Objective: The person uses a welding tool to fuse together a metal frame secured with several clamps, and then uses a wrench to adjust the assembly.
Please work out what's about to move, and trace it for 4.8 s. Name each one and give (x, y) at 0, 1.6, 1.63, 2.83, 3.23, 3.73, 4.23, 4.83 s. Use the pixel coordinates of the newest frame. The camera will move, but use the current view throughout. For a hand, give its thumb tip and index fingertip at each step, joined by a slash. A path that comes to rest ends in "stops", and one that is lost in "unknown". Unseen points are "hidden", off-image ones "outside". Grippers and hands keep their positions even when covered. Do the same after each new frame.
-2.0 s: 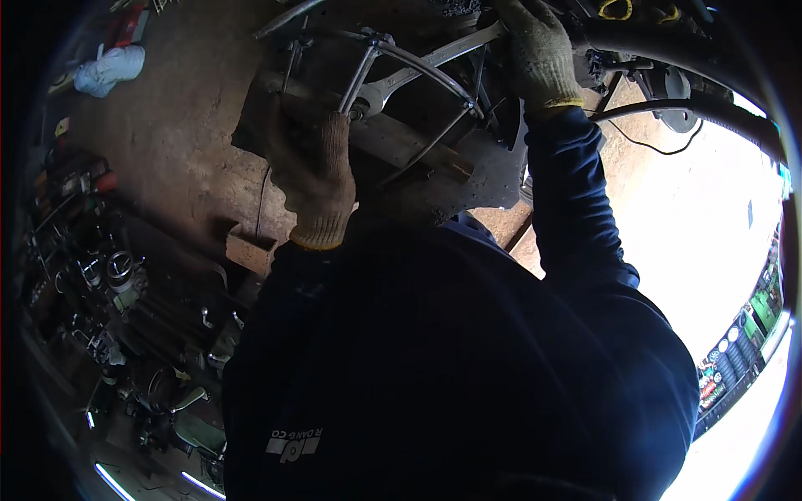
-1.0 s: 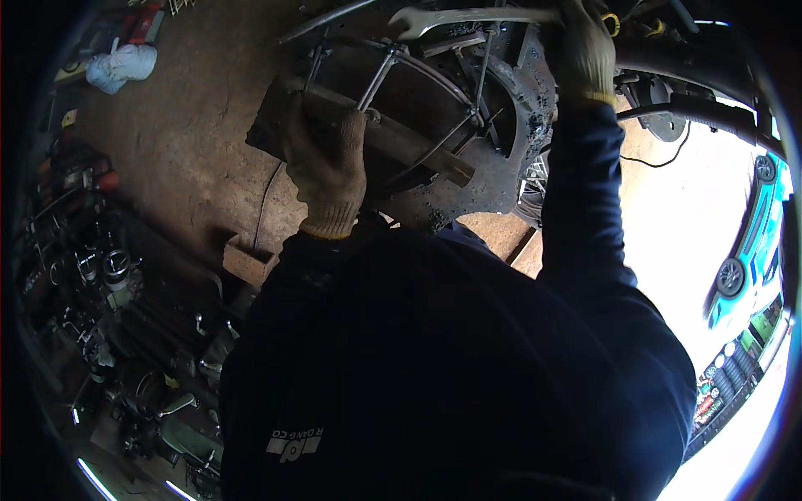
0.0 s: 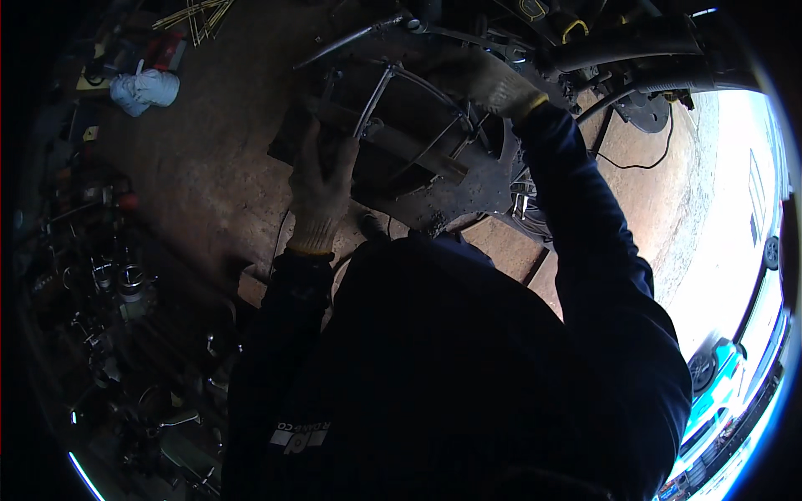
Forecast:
left hand: (356, 144)/(317, 118) (363, 154)/(327, 134) (364, 154)/(328, 133) (359, 149)/(328, 126) (363, 149)/(332, 130) stops
right hand: (438, 81)/(427, 76) (389, 139)/(359, 120) (389, 139)/(359, 120) (384, 138)/(356, 116) (385, 139)/(360, 124) (385, 138)/(367, 133) (392, 140)/(364, 122) (391, 139)/(359, 118)

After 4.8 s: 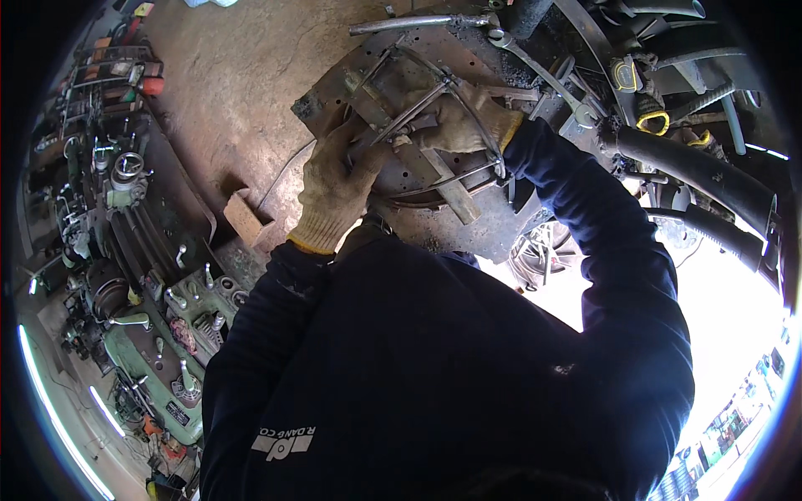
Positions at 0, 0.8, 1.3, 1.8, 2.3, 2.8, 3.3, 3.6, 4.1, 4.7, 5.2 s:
steel hex nut: (401, 142) (401, 141) (403, 137) (402, 139) (402, 139) (399, 138) (402, 139) (434, 116) stops
left hand: (385, 146)/(368, 116) (388, 146)/(368, 116) (391, 146)/(371, 115) (378, 154)/(353, 124) (414, 176)/(415, 179) (401, 164)/(403, 165) (403, 161)/(401, 168) (395, 172)/(411, 171) (334, 185)/(350, 162) (354, 89)/(361, 57) (375, 92)/(384, 59)
right hand: (419, 144)/(395, 110) (411, 139)/(392, 121) (435, 126)/(421, 97) (419, 145)/(409, 110) (416, 141)/(407, 112) (408, 134)/(401, 120) (422, 127)/(412, 115) (443, 126)/(447, 110) (476, 93)/(470, 71) (494, 207)/(515, 196) (494, 215)/(501, 210)

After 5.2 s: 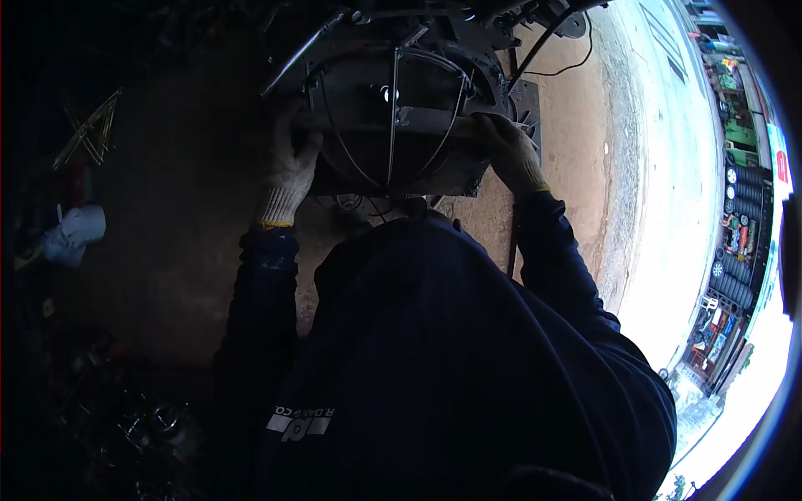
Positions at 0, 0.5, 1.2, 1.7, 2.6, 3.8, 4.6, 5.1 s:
long screwdriver: hidden hidden hidden hidden (474, 32) (416, 3) (388, 26) (386, 16)
left hand: (313, 133)/(294, 105) (307, 154)/(279, 128) (322, 202)/(300, 194) (327, 198)/(305, 188) (492, 125)/(476, 119) (390, 135)/(317, 112) (400, 122)/(331, 112) (397, 126)/(324, 115)
right hand: (479, 122)/(474, 119) (505, 84)/(507, 78) (410, 30)/(420, 24) (402, 18)/(398, 11) (481, 45)/(445, 14) outside outside outside

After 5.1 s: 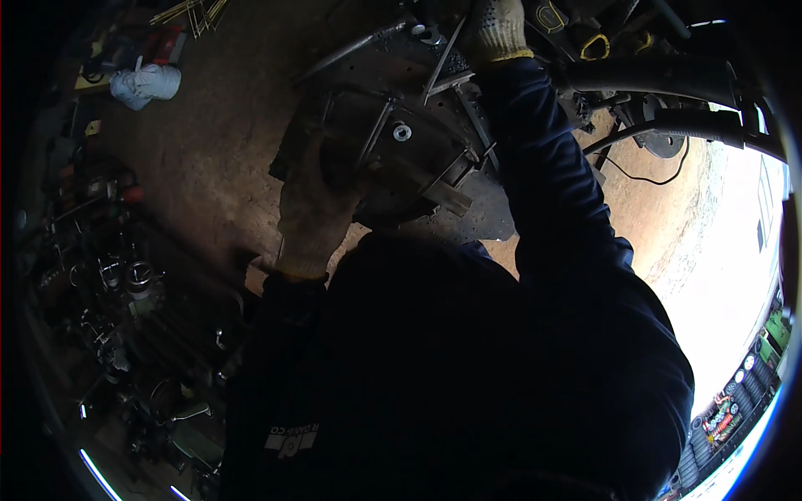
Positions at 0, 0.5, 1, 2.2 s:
long screwdriver: (451, 44) (453, 54) (449, 54) (508, 85)
left hand: (381, 170)/(329, 129) (377, 168)/(332, 134) (370, 162)/(335, 131) (385, 151)/(337, 118)
right hand: outside outside outside (613, 3)/outside

